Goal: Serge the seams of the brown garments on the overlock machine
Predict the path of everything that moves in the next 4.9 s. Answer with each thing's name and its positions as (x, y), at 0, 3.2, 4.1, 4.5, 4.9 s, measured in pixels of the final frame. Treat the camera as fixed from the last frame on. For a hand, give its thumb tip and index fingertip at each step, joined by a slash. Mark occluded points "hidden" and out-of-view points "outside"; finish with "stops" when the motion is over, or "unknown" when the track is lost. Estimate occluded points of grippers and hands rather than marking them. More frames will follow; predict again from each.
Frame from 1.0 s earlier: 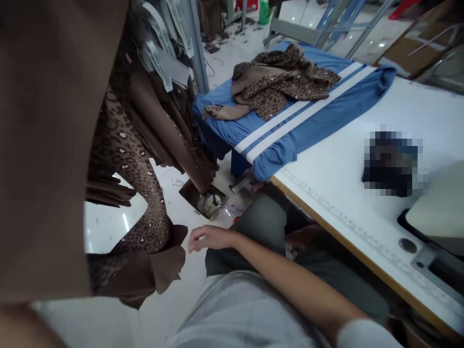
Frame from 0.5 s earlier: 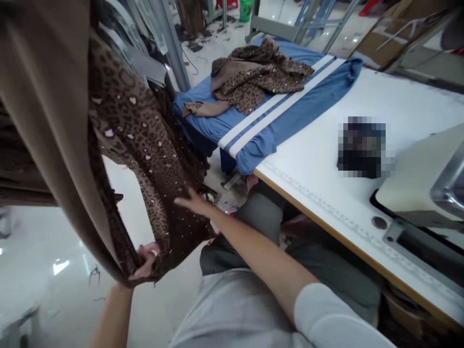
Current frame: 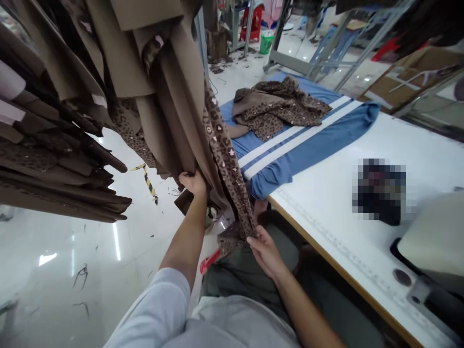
brown garment with leopard-print panels: (199, 135) (347, 193) outside outside outside
right hand: (244, 232)/(245, 228) (450, 301)/(406, 266) unknown

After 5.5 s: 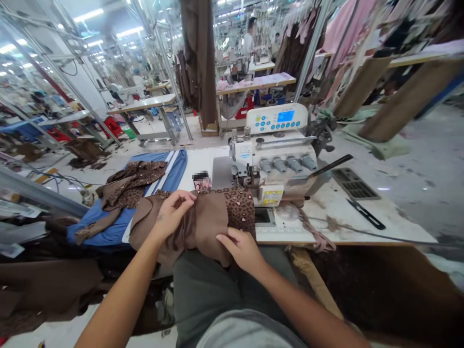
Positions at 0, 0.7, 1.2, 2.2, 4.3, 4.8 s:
brown garment with leopard-print panels: (199, 224) (196, 219) (203, 218) (216, 219) (191, 202) (192, 203)
left hand: (194, 202)/(193, 200) (174, 227)/(174, 230) (176, 217)/(174, 214) (232, 190)/(227, 190) (183, 219)/(179, 218) (183, 226)/(177, 222)
right hand: (217, 236)/(223, 249) (217, 240)/(211, 239) (227, 252)/(218, 248) (245, 256)/(250, 272) (244, 237)/(258, 257) (241, 222)/(256, 236)

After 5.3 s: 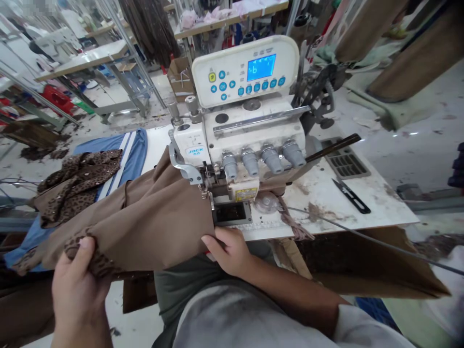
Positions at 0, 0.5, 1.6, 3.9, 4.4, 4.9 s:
brown garment with leopard-print panels: (138, 222) (141, 213) (110, 223) (195, 316) (195, 272) (187, 251)
right hand: (204, 237)/(221, 252) (201, 255)/(213, 266) (202, 227)/(205, 238) (180, 265)/(187, 253) (207, 276)/(218, 263) (191, 221)/(197, 226)

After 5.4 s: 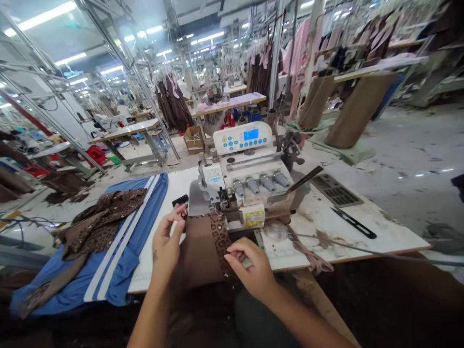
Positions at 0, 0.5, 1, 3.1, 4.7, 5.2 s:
brown garment with leopard-print panels: (202, 261) (197, 264) (200, 271) (203, 234) (188, 268) (180, 267)
left hand: (183, 220)/(183, 223) (189, 232)/(190, 227) (208, 232)/(209, 232) (186, 173)/(186, 175) outside/(133, 332) unknown
right hand: (227, 252)/(225, 251) (196, 269)/(207, 284) (221, 267)/(220, 279) (223, 262)/(233, 284) (221, 293)/(244, 308) (223, 278)/(235, 296)

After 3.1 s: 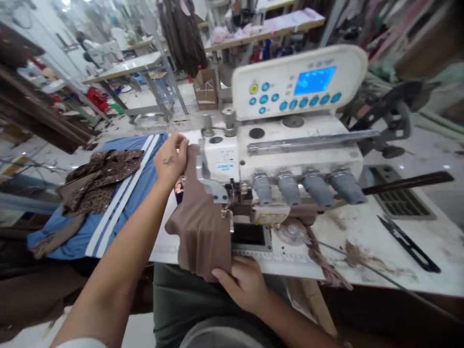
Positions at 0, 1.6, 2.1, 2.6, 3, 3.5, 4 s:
brown garment with leopard-print panels: (199, 227) (180, 256) (169, 260) (192, 240) (156, 224) (172, 225) (184, 221)
left hand: (185, 141)/(186, 143) (114, 345)/(124, 300) unknown
right hand: (219, 270)/(227, 286) (212, 297)/(235, 310) (216, 280)/(227, 297) (225, 231)/(229, 251) (216, 274)/(231, 298) (218, 265)/(237, 284) (216, 277)/(223, 286)

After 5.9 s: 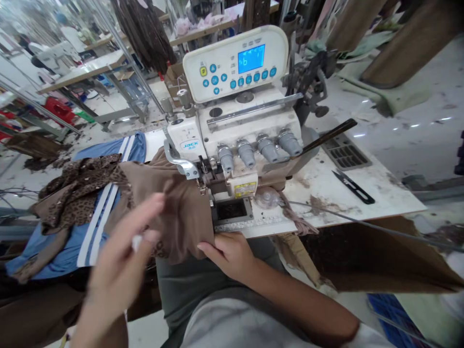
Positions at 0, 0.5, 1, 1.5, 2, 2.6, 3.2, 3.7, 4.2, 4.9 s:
brown garment with leopard-print panels: (167, 208) (166, 206) (153, 191) (153, 189) (157, 199) (161, 207) (220, 258) (142, 305) (146, 272) (162, 267)
right hand: (201, 245)/(217, 258) (205, 235)/(224, 252) (205, 226)/(217, 242) (206, 231)/(208, 244) (209, 217)/(203, 225) (206, 217)/(207, 221) unknown

